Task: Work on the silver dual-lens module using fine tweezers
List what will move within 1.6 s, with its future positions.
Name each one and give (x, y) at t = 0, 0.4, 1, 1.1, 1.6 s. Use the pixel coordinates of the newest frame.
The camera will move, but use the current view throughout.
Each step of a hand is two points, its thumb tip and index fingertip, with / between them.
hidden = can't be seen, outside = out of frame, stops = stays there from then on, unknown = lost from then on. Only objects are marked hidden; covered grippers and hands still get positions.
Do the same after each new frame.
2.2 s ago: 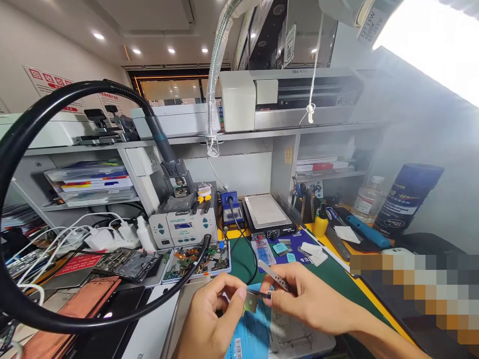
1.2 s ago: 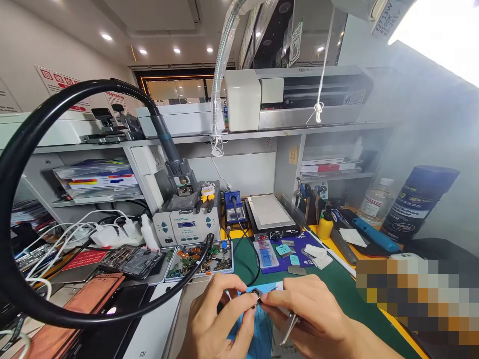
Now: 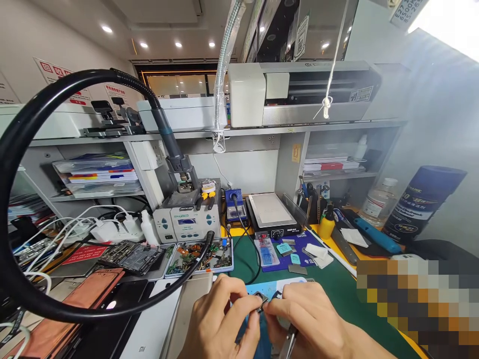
silver dual-lens camera module: (260, 301) (258, 286) (258, 292) stops
fine metal tweezers: (290, 342) (294, 270) (287, 270) stops
left hand: (246, 307)/(261, 305) (246, 290)/(248, 285) (250, 289)/(250, 290) (252, 293)/(253, 289) (255, 296)/(260, 296)
right hand: (274, 310)/(265, 315) (265, 286)/(275, 298) (265, 284)/(267, 296) (266, 283)/(267, 295) (266, 293)/(267, 299)

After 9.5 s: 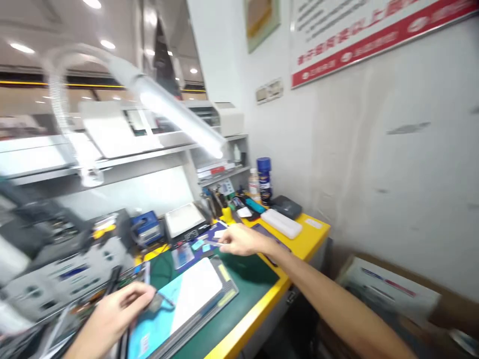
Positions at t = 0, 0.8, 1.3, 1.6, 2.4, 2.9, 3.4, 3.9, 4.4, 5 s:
silver dual-lens camera module: hidden (150, 294) (149, 283) (147, 283) (146, 285) (137, 282) (131, 283) (139, 274) stops

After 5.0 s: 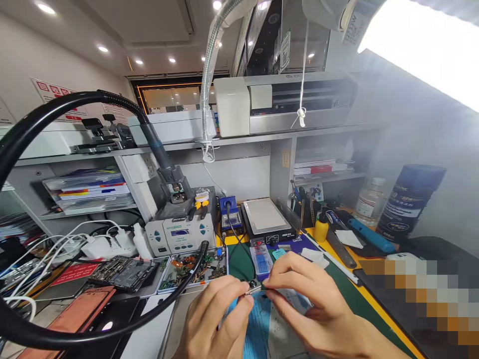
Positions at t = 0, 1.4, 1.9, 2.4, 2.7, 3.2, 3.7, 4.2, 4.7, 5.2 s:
left hand: (237, 301)/(252, 301) (249, 289)/(244, 272) (252, 292)/(245, 274) (251, 292)/(246, 275) (249, 292)/(246, 274) (249, 293)/(248, 276) (250, 292)/(249, 276) (245, 285)/(243, 269) (244, 282)/(249, 278) (250, 295)/(249, 274)
right hand: (277, 289)/(266, 288) (264, 294)/(265, 304) (265, 299)/(265, 302) (266, 302)/(264, 302) (266, 300)/(263, 302) (267, 299)/(264, 303) (267, 302)/(263, 303) (261, 290)/(253, 292) (262, 299)/(257, 300) (261, 286)/(265, 298)

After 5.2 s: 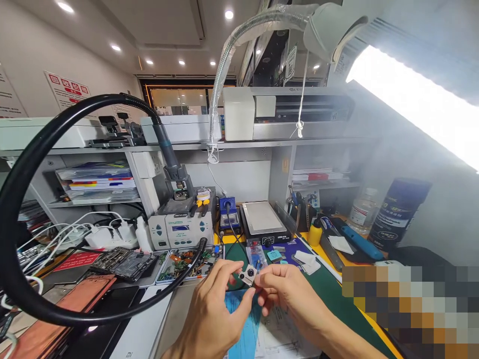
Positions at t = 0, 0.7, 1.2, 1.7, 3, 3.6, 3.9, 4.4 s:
silver dual-lens camera module: (249, 274) (246, 271) (246, 271) (247, 270) (249, 289) (250, 289) (250, 282) (240, 267)
left hand: (244, 287)/(245, 267) (242, 280)/(244, 266) (244, 279)/(245, 266) (242, 282)/(242, 262) (238, 298)/(243, 272) (241, 298)/(242, 272) (239, 294)/(241, 269) (234, 272)/(236, 263)
right hand: (255, 279)/(258, 290) (252, 276)/(255, 289) (253, 277)/(255, 289) (253, 279)/(256, 290) (256, 299)/(255, 305) (256, 299)/(258, 302) (255, 298)/(256, 298) (259, 282)/(254, 290)

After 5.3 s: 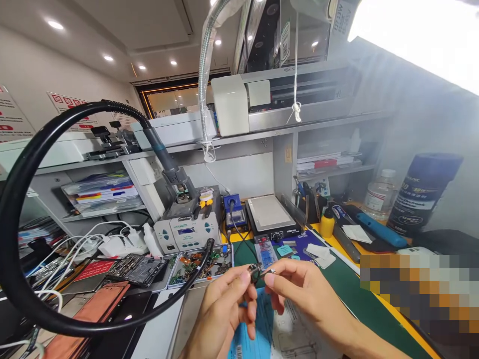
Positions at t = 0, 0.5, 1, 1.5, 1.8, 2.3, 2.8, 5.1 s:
left hand: (251, 273)/(257, 275) (253, 289)/(250, 264) (255, 286)/(251, 271) (255, 293)/(250, 265) (256, 293)/(251, 266) (251, 289)/(250, 267) (251, 291)/(255, 270) unknown

